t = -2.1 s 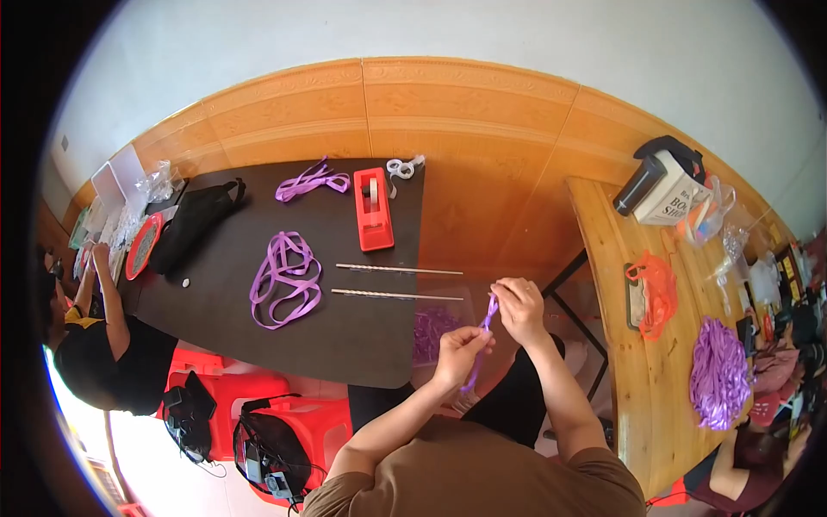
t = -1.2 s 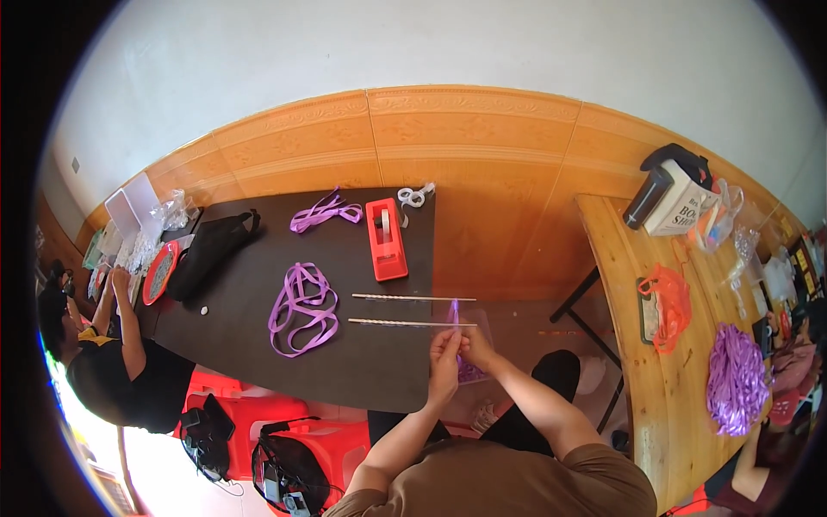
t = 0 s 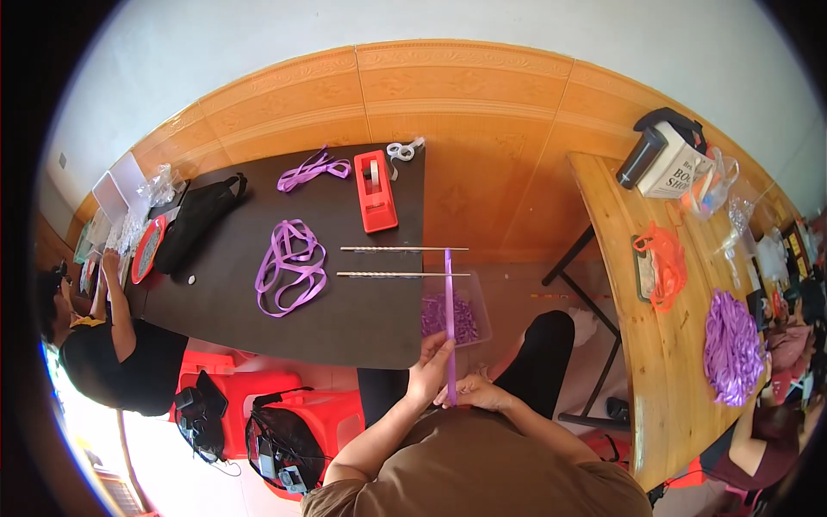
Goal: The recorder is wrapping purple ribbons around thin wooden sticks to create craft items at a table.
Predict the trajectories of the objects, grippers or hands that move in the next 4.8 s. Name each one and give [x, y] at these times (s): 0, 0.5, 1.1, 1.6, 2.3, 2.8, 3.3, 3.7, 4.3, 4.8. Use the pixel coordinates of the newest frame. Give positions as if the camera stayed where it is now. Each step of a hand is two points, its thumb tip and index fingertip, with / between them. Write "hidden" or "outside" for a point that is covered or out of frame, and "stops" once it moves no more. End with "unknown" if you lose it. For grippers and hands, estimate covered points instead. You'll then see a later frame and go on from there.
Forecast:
purple ribbon: [450, 317] [450, 315] [450, 306] [450, 297] [445, 221] [448, 250] [449, 269] [448, 268] [449, 270] [450, 289]
left hand: [448, 344]/[446, 335] [451, 342]/[454, 339] [454, 345]/[458, 347] [450, 351]/[454, 352] [453, 337]/[460, 326] [451, 279]/[439, 261] [448, 268]/[456, 267] [451, 283]/[456, 278] [451, 285]/[455, 282] [454, 323]/[461, 320]
right hand: [448, 402]/[439, 401] [447, 401]/[438, 401] [468, 327]/[456, 312] [455, 330]/[448, 322] [448, 216]/[447, 226] [445, 247]/[441, 256] [448, 282]/[446, 288] [457, 333]/[458, 337] [449, 331]/[447, 324] [485, 322]/[481, 313]

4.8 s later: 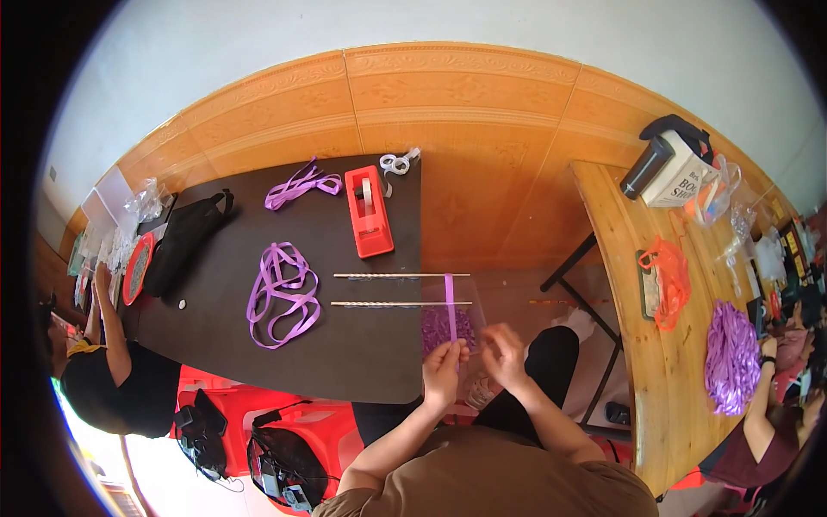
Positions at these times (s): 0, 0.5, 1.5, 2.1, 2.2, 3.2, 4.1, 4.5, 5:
purple ribbon: [451, 310] [451, 307] [451, 270] [449, 289] stops
left hand: [455, 345]/[463, 342] [451, 369]/[467, 372] [454, 311]/[457, 303] [450, 287]/[449, 277] [449, 288]/[451, 281] [439, 306]/[453, 295] [425, 306]/[451, 305] [416, 306]/[457, 307] [420, 302]/[456, 306]
right hand: [487, 344]/[483, 335] [457, 344]/[450, 333] [443, 252]/[441, 259] [454, 282]/[449, 288] [456, 287]/[450, 291] [453, 312]/[448, 318] [473, 305]/[467, 310] [426, 226]/[424, 225] [379, 213]/[383, 225]

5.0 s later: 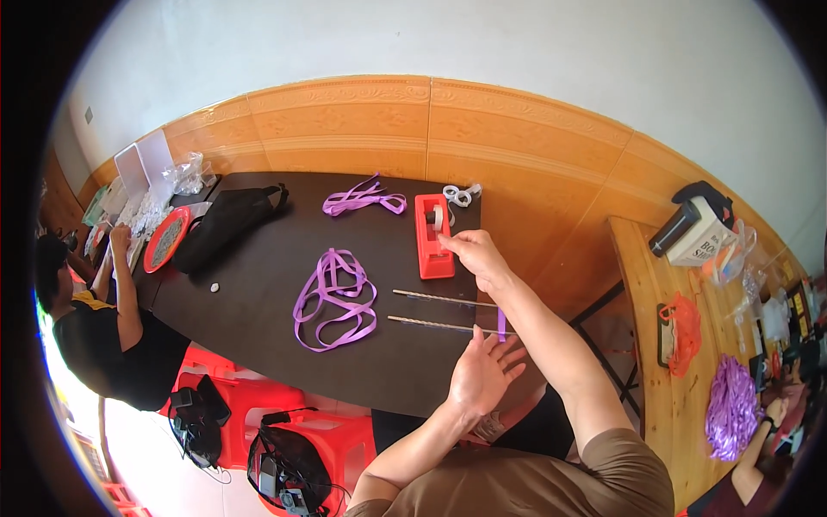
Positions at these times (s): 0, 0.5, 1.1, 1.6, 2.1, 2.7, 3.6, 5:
left hand: [475, 328]/[499, 337] [476, 328]/[512, 328] [486, 330]/[505, 331] [481, 319]/[502, 327] [481, 319]/[499, 327] [484, 316]/[495, 323] [485, 320]/[492, 322] [494, 329]/[497, 329]
right hand: [441, 241]/[443, 252] [439, 266]/[439, 273] [457, 280]/[459, 279] [507, 318]/[514, 322] [501, 321]/[511, 323] [502, 320]/[510, 322] [511, 311]/[514, 322] [494, 326]/[489, 323]

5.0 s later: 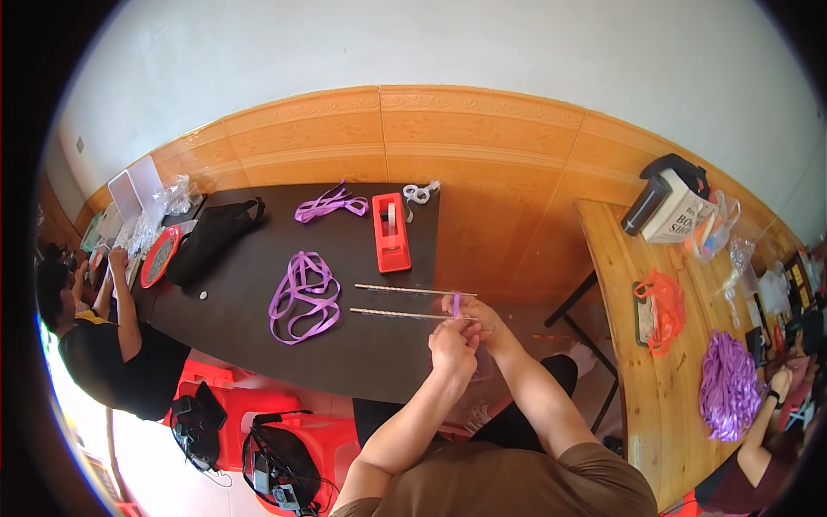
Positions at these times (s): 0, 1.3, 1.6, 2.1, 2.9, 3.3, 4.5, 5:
right hand: [455, 312]/[451, 311] [456, 307]/[438, 287] [448, 305]/[445, 304] [452, 306]/[452, 306] [451, 303]/[453, 304] [457, 304]/[457, 306] [454, 302]/[460, 305] [462, 306]/[469, 311]

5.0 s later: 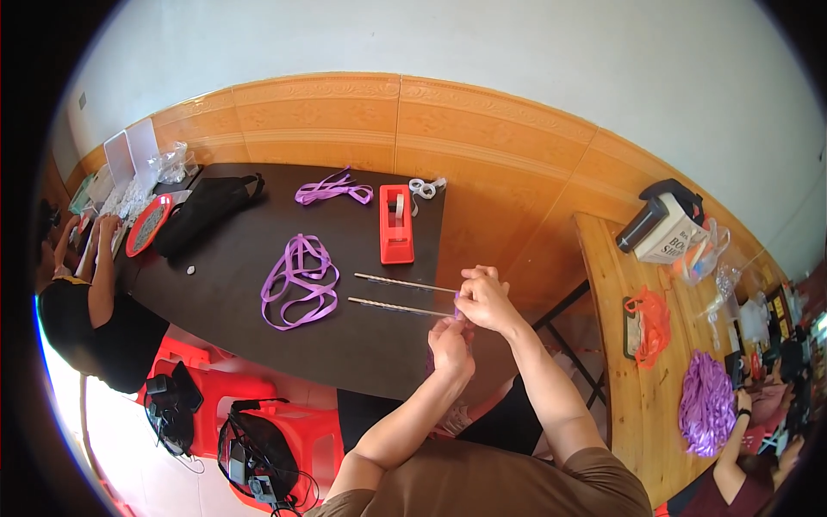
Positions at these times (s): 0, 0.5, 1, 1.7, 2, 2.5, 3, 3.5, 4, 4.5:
purple ribbon: [459, 308] [459, 305] [458, 315] [459, 305] [457, 306] [456, 307] [457, 310] [484, 317] hidden hidden
purple ribbon: [304, 282] [304, 282] [304, 282] [304, 282] [304, 282] [304, 282] [304, 282] [304, 282] [320, 275] [316, 262]
left hand: [461, 319]/[457, 321] [463, 315]/[462, 321] [464, 318]/[461, 321] [459, 315]/[462, 322] [458, 316]/[458, 323] [456, 316]/[456, 323] [506, 379]/[511, 372] [317, 295]/[317, 291] [317, 259]/[317, 255] [316, 239]/[315, 235]
right hand: [460, 305]/[467, 311] [457, 297]/[472, 298] [458, 303]/[461, 304] [466, 304]/[468, 307] [466, 309]/[462, 314] [461, 301]/[466, 286] [457, 305]/[456, 292] [488, 308]/[491, 301] [514, 320]/[514, 314] [509, 329]/[509, 322]

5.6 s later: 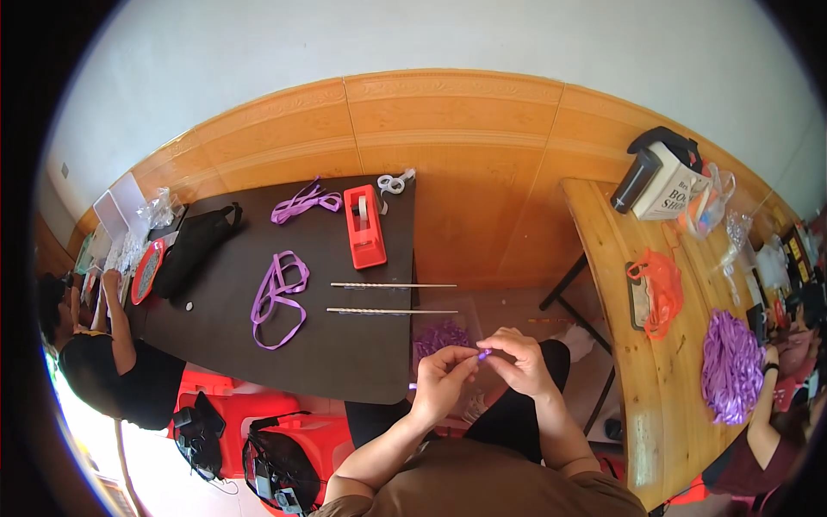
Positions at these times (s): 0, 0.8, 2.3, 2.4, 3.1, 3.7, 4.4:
purple ribbon: [483, 355] [448, 295] [444, 342] [444, 342] [446, 346] [448, 351] [447, 363]
left hand: [475, 360]/[480, 355] [449, 316]/[453, 310] [442, 399]/[438, 393] [442, 400]/[439, 394] [448, 401]/[448, 403] [449, 334]/[449, 332] [441, 307]/[440, 303]
right hand: [489, 362]/[484, 345] [450, 276]/[446, 269] [442, 401]/[438, 401] [442, 401]/[438, 401] [446, 410]/[443, 408] [450, 419]/[444, 416] [446, 418]/[441, 413]

